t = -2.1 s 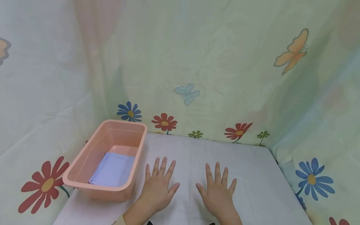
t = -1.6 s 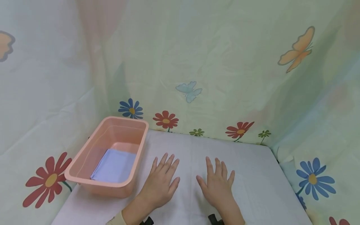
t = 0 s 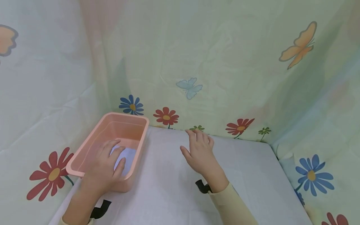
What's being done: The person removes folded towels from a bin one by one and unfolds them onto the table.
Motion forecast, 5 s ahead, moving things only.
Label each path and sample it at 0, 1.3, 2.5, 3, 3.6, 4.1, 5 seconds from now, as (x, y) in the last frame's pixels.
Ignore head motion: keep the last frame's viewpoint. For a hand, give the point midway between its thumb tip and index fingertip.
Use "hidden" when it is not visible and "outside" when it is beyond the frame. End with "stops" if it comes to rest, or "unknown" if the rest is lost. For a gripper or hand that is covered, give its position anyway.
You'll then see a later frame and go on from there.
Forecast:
pink plastic bin: (111, 151) (115, 150) (121, 150) (127, 151) (131, 153) stops
light blue towel: (122, 161) (116, 161) (121, 161) (127, 162) (130, 163) (131, 164) (127, 168)
left hand: (132, 153) (99, 153) (103, 157) (109, 158) (113, 160) stops
right hand: (192, 139) (151, 133) (138, 131) (135, 127) unknown

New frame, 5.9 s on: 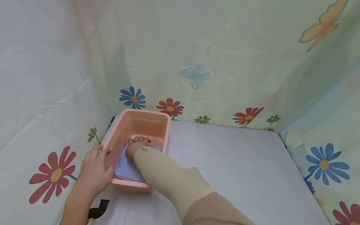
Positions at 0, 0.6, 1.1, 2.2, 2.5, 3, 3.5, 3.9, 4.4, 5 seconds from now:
light blue towel: (133, 165) (133, 165) (133, 164) (137, 151) (138, 137) (139, 131) (143, 124) (153, 119) (172, 121) (196, 135)
right hand: (138, 147) (138, 147) (134, 146) (133, 135) (134, 126) (135, 120) (139, 109) (153, 101) (173, 103) (198, 121)

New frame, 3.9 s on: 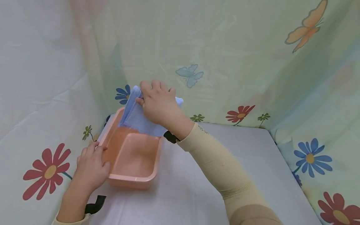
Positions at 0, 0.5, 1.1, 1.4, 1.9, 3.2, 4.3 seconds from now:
light blue towel: (150, 115) (167, 117) (191, 131) (195, 146) (196, 176) (183, 166) (182, 166)
left hand: (116, 156) (116, 154) (115, 154) (115, 154) (115, 153) (115, 154) (143, 148)
right hand: (149, 98) (169, 100) (193, 118) (196, 134) (196, 163) (180, 148) (179, 146)

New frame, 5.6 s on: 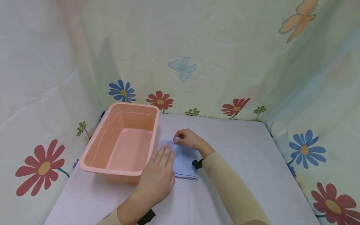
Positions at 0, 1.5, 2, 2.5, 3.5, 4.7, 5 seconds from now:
light blue towel: (180, 160) (181, 160) (184, 159) (190, 159) (197, 162) stops
left hand: (181, 162) (178, 177) (179, 178) (179, 178) (179, 178) (191, 179) (189, 174)
right hand: (182, 142) (203, 143) (212, 143) (222, 144) (230, 146) (218, 148) (219, 148)

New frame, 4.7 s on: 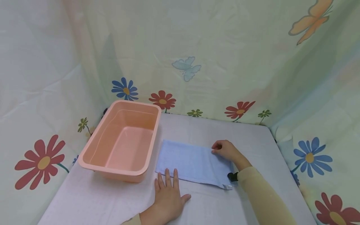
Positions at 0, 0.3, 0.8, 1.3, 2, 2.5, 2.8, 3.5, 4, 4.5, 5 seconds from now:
light blue towel: (195, 163) (195, 163) (195, 163) (195, 165) (194, 167) (191, 170) (190, 171) stops
left hand: (191, 182) (189, 177) (187, 166) (185, 158) (185, 147) (187, 143) (187, 142) (188, 144) (185, 153) (183, 165) (178, 174)
right hand: (220, 151) (221, 151) (223, 155) (223, 161) (221, 170) (217, 178) (215, 182) (212, 183) (207, 156) (189, 136) (179, 133)

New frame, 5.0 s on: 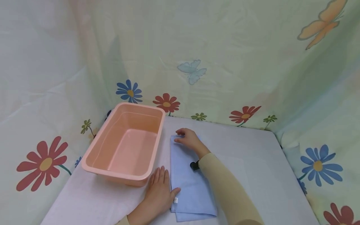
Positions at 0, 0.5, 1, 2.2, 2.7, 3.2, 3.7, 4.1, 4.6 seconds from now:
light blue towel: (191, 177) (191, 177) (191, 177) (193, 177) (193, 176) (195, 176) (199, 175) stops
left hand: (181, 179) (180, 179) (182, 179) (193, 189) (195, 193) (193, 194) (189, 192) (185, 191) (179, 184)
right hand: (183, 136) (182, 138) (183, 138) (201, 131) (215, 130) (226, 131) (236, 134) (241, 136) (244, 139)

